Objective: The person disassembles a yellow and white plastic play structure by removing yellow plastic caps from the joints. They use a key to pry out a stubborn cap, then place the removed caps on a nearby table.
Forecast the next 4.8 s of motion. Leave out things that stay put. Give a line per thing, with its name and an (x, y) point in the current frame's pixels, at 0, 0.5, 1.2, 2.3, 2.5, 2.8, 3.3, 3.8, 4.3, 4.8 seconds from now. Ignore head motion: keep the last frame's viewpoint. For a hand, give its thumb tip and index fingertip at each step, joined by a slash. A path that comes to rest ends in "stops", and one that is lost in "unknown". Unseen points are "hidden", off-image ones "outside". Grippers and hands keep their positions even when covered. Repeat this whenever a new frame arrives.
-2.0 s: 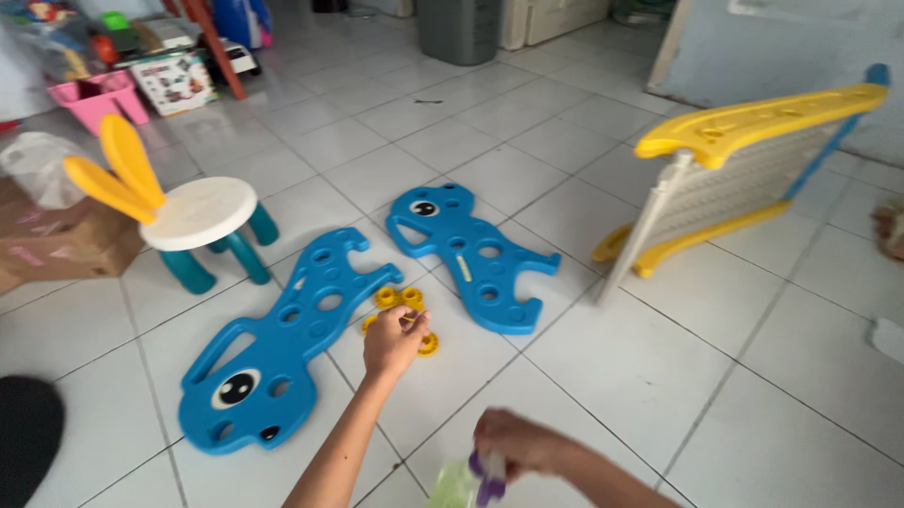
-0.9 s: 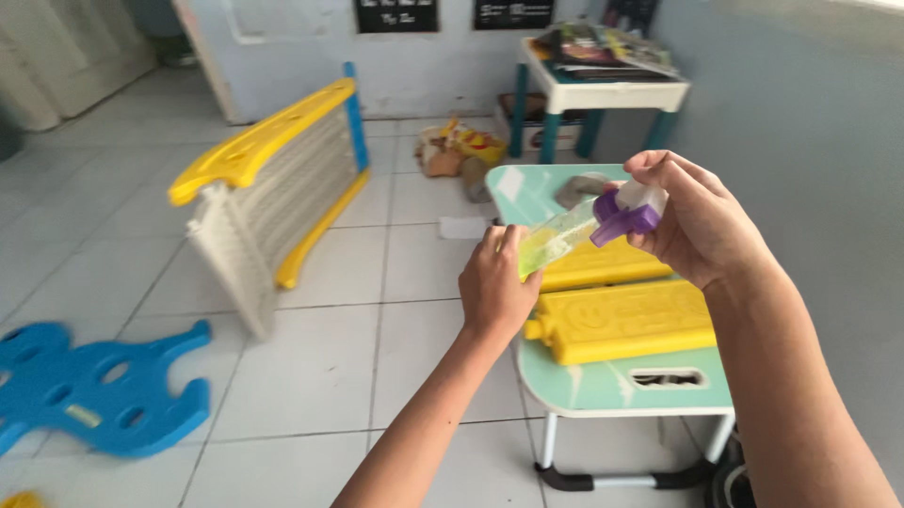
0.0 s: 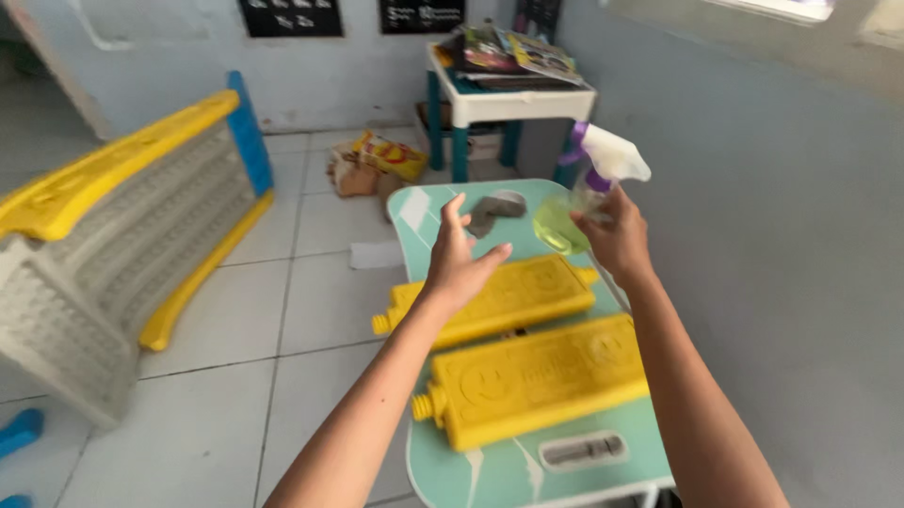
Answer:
spray bottle with green liquid: (581, 205) (583, 209) (551, 235) hidden hidden hidden hidden hidden hidden hidden
yellow and grey plastic slide: (134, 233) (134, 233) (134, 233) (134, 233) (134, 233) (128, 216) (124, 213) (174, 221) (191, 216) (186, 219)
left hand: (509, 249)/(460, 196) (384, 260)/(354, 235) (339, 276)/(314, 253) outside/(15, 327) outside/(5, 348) outside outside (26, 331)/(43, 331) (55, 320)/(71, 321) (75, 315)/(88, 313)
right hand: (574, 213)/(590, 195) (573, 211)/(599, 200) (575, 208)/(615, 182) (88, 305)/(107, 301) (4, 310)/(87, 293) (21, 317)/(71, 290) (47, 324)/(83, 298) (156, 305)/(178, 279) (190, 295)/(208, 273) (181, 304)/(203, 277)

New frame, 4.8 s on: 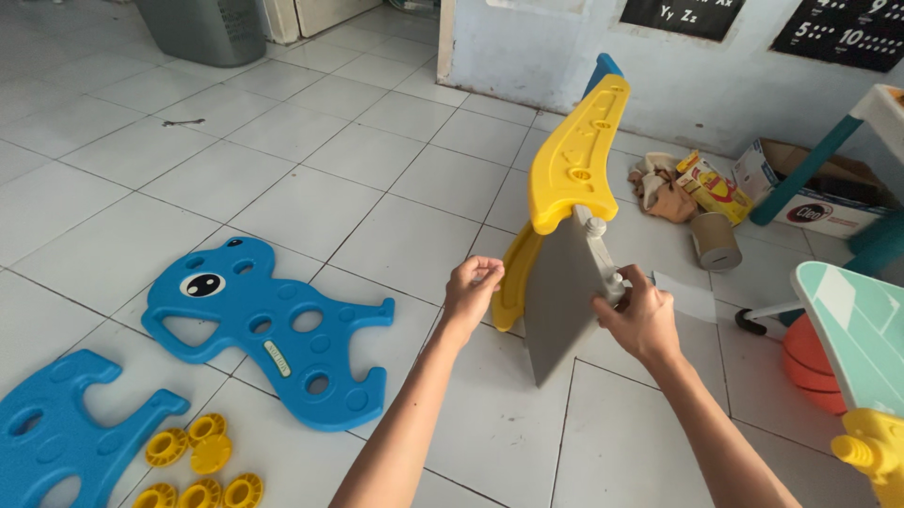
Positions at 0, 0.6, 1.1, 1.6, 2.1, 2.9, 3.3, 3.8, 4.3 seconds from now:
yellow and grey plastic slide: (568, 198) (565, 193) (557, 192) (550, 192) (545, 190) (543, 189) (539, 189) (534, 178) (531, 179)
left hand: (502, 267)/(501, 266) (567, 288)/(555, 264) (619, 307)/(570, 255) (594, 296)/(562, 254) (550, 289)/(530, 248) (516, 282)/(500, 244) (501, 292)/(486, 254) (504, 224)/(464, 217) (504, 219)/(445, 186)
right hand: (598, 298)/(615, 277) (577, 335)/(587, 314) (578, 336)/(583, 313) (573, 337)/(568, 316) (537, 331)/(527, 305) (526, 319)/(521, 291) (589, 311)/(577, 296) (586, 287)/(581, 278) (575, 269)/(573, 264)

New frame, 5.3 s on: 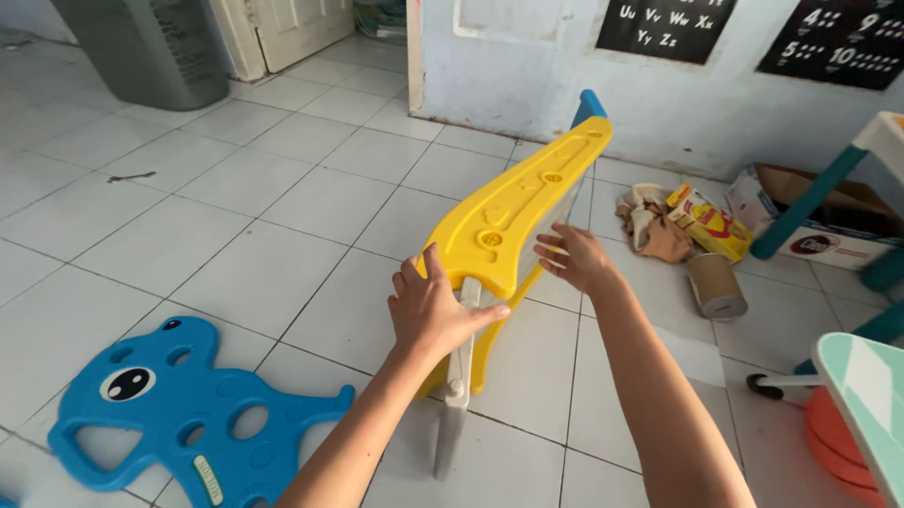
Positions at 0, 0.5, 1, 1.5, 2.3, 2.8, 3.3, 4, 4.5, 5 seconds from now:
yellow and grey plastic slide: (508, 240) (512, 232) (512, 233) (504, 249) (497, 239) (493, 245) (491, 236) (482, 236) stops
small yellow plastic screw cap: (490, 238) (490, 238) (490, 238) (490, 238) (490, 238) (490, 238) (490, 238) (411, 201) stops
left hand: (500, 315)/(429, 249) (481, 315)/(431, 243) (470, 315)/(429, 236) (426, 284)/(410, 201) (371, 250)/(377, 179) (363, 250)/(370, 185) (410, 236)/(384, 190) (421, 243)/(388, 193) (418, 245)/(386, 194) (417, 249)/(385, 198)
right hand: (557, 225)/(552, 228) (542, 202)/(537, 205) (546, 203)/(538, 208) (542, 200)/(538, 201) (522, 205)/(528, 201) (514, 211)/(526, 210) (512, 213)/(519, 217) (433, 210)/(433, 204) stops

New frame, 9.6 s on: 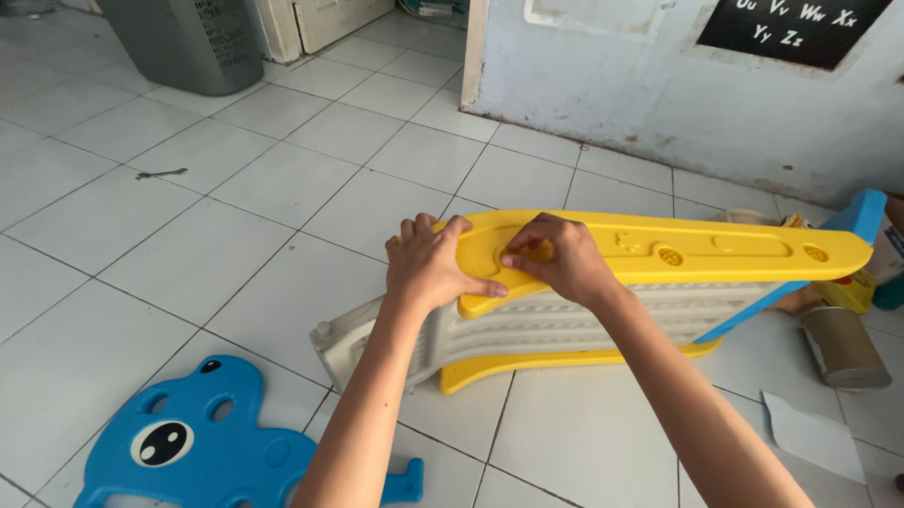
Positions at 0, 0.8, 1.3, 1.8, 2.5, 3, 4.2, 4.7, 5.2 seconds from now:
small yellow plastic screw cap: (507, 258) (509, 258) (509, 258) (511, 260) (528, 248) (615, 299) (697, 278) (689, 273) (790, 307)
left hand: (502, 301)/(462, 228) (502, 302)/(461, 228) (500, 304)/(461, 229) (498, 304)/(460, 230) (496, 304)/(458, 231) (498, 309)/(460, 228) (507, 316)/(464, 227) (615, 293)/(595, 210) (608, 291)/(623, 223)
right hand: (509, 260)/(514, 249) (513, 263)/(510, 245) (526, 275)/(506, 255) (507, 269)/(513, 249) (541, 253)/(528, 235) (623, 316)/(614, 293) (674, 284)/(681, 276) (663, 285)/(675, 273) (768, 319)/(771, 311)

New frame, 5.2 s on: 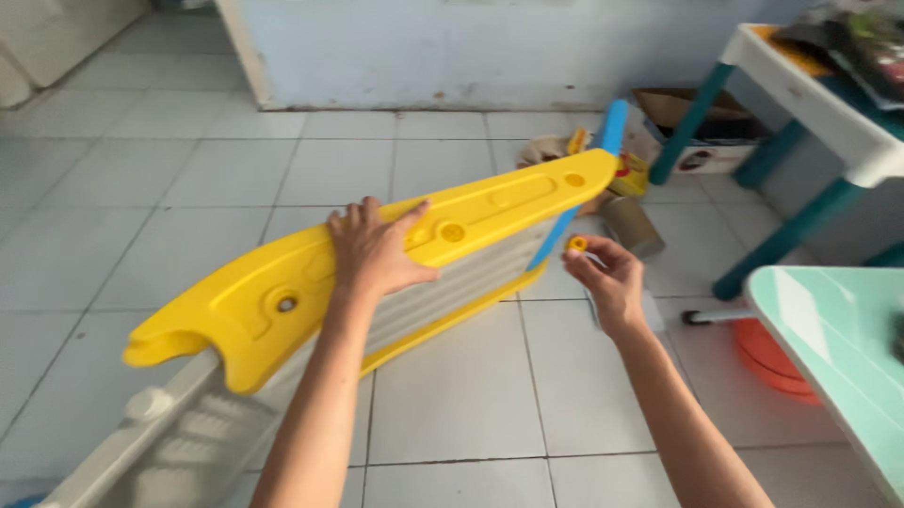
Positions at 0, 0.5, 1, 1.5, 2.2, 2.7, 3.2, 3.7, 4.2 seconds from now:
yellow and grey plastic slide: (395, 282) (398, 277) (407, 266) (413, 270) (400, 288) (395, 285) (397, 280) stops
small yellow plastic screw cap: (576, 246) (827, 332) (842, 318) (834, 321) (821, 327) stops
left hand: (433, 277)/(425, 204) (433, 279)/(419, 205) (426, 278)/(406, 209) (422, 284)/(401, 214) (417, 288)/(411, 210) stops
right hand: (573, 253)/(574, 243) (824, 333)/(840, 331) (815, 319)/(855, 313) (827, 282)/(877, 271) (459, 230)/(460, 221) (443, 240)/(452, 234) (454, 232)/(449, 223) stops

